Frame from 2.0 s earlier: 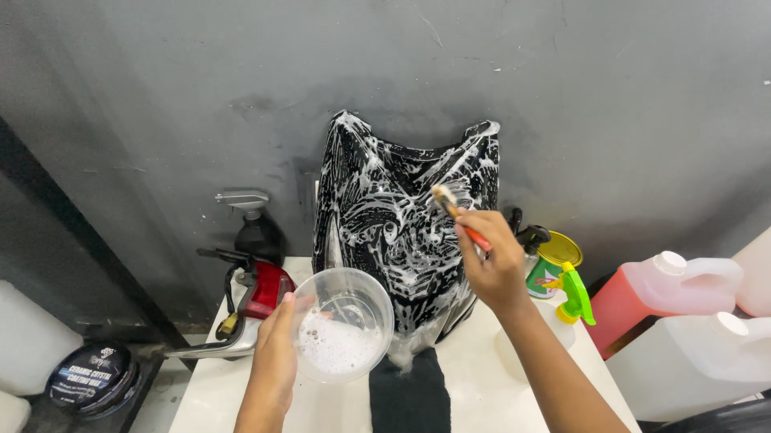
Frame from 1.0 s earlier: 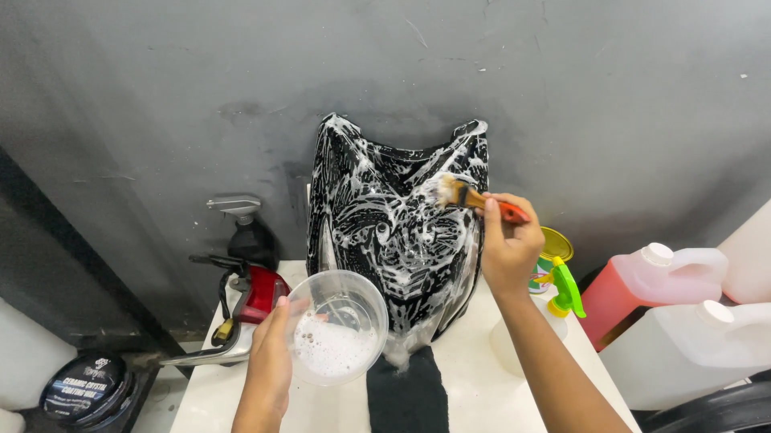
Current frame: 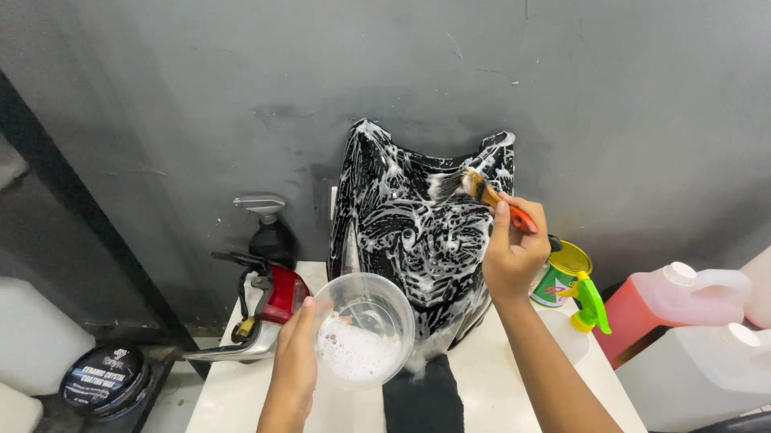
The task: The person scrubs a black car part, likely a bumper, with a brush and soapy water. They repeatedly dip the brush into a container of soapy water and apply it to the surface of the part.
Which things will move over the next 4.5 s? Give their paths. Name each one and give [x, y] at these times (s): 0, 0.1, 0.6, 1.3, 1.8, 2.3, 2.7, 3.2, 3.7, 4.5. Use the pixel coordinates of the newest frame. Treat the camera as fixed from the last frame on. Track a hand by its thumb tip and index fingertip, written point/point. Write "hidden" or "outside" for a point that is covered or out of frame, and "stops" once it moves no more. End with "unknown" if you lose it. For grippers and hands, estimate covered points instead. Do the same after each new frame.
orange-handled paintbrush: [496, 201] [486, 205] [474, 206] [478, 178] [449, 181] [509, 173] [499, 173] [504, 168] [508, 162] [519, 180]
right hand: [504, 206]/[502, 199] [490, 207]/[488, 199] [480, 211]/[479, 202] [492, 174]/[490, 174] [453, 181]/[448, 175] [518, 170]/[514, 171] [507, 170]/[501, 169] [511, 165]/[507, 165] [511, 162]/[509, 162] [532, 176]/[532, 175]

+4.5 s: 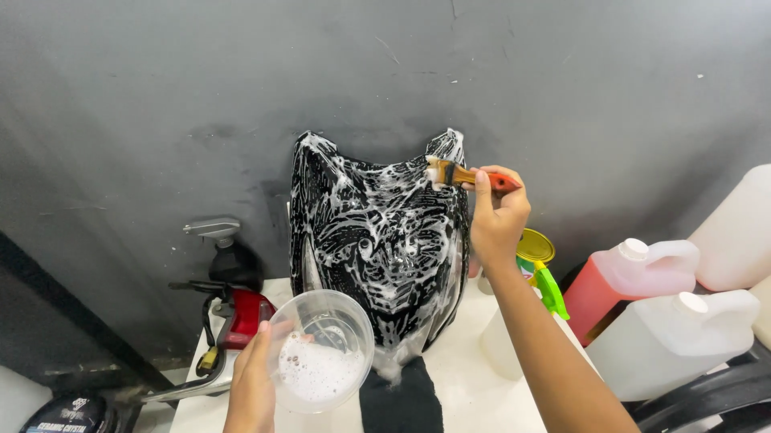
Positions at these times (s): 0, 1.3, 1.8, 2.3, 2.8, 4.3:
orange-handled paintbrush: [471, 178] [489, 191] [483, 197] [469, 209] [475, 209] [489, 230]
right hand: [483, 173]/[483, 172] [496, 187]/[491, 188] [496, 192]/[493, 194] [470, 211]/[468, 207] [485, 209]/[480, 208] [493, 228]/[489, 230]

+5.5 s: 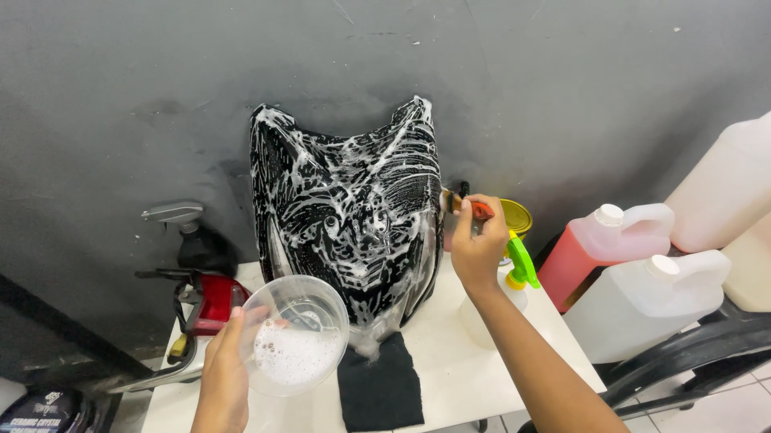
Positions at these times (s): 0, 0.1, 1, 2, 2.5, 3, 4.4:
clear plastic bowl: [293, 334] [293, 334] [291, 335] [309, 339] [313, 344] [330, 360] [327, 356]
orange-handled paintbrush: [465, 206] [456, 201] [457, 201] [458, 238] [456, 258] [453, 284] [427, 332]
left hand: [236, 308]/[269, 306] [234, 308]/[269, 305] [233, 310]/[266, 306] [253, 313]/[286, 311] [259, 314]/[291, 315] [279, 326]/[310, 327] [272, 325]/[304, 327]
right hand: [469, 202]/[465, 203] [457, 203]/[454, 201] [462, 204]/[460, 200] [457, 231]/[459, 237] [450, 256]/[453, 260] [450, 286]/[449, 283] [428, 343]/[425, 334]

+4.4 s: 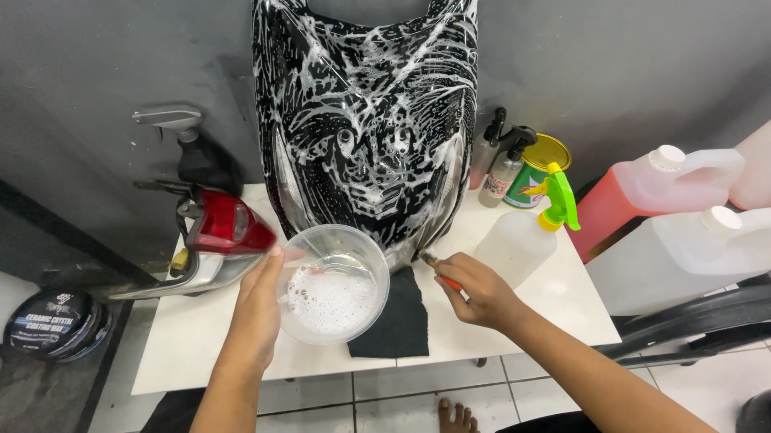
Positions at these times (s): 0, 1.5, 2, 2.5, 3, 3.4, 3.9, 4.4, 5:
clear plastic bowl: [333, 284] [333, 284] [348, 274] [348, 267] [345, 267] [337, 267] [336, 265] [332, 268] [315, 268]
orange-handled paintbrush: [438, 269] [442, 162] [470, 144] [454, 167] [450, 189] [439, 220] [439, 224] [448, 220] [414, 248]
left hand: [275, 248]/[309, 253] [277, 245]/[313, 251] [287, 237]/[322, 243] [284, 239]/[321, 240] [283, 239]/[319, 241] [274, 240]/[312, 242] [272, 240]/[288, 238] [265, 241]/[295, 243] [250, 250]/[285, 247]
right hand: [438, 281]/[436, 271] [440, 177]/[442, 163] [476, 147]/[475, 142] [458, 173]/[459, 160] [453, 203]/[451, 197] [446, 230]/[441, 225] [447, 232]/[441, 229] [445, 227]/[441, 230] [408, 256]/[405, 258]

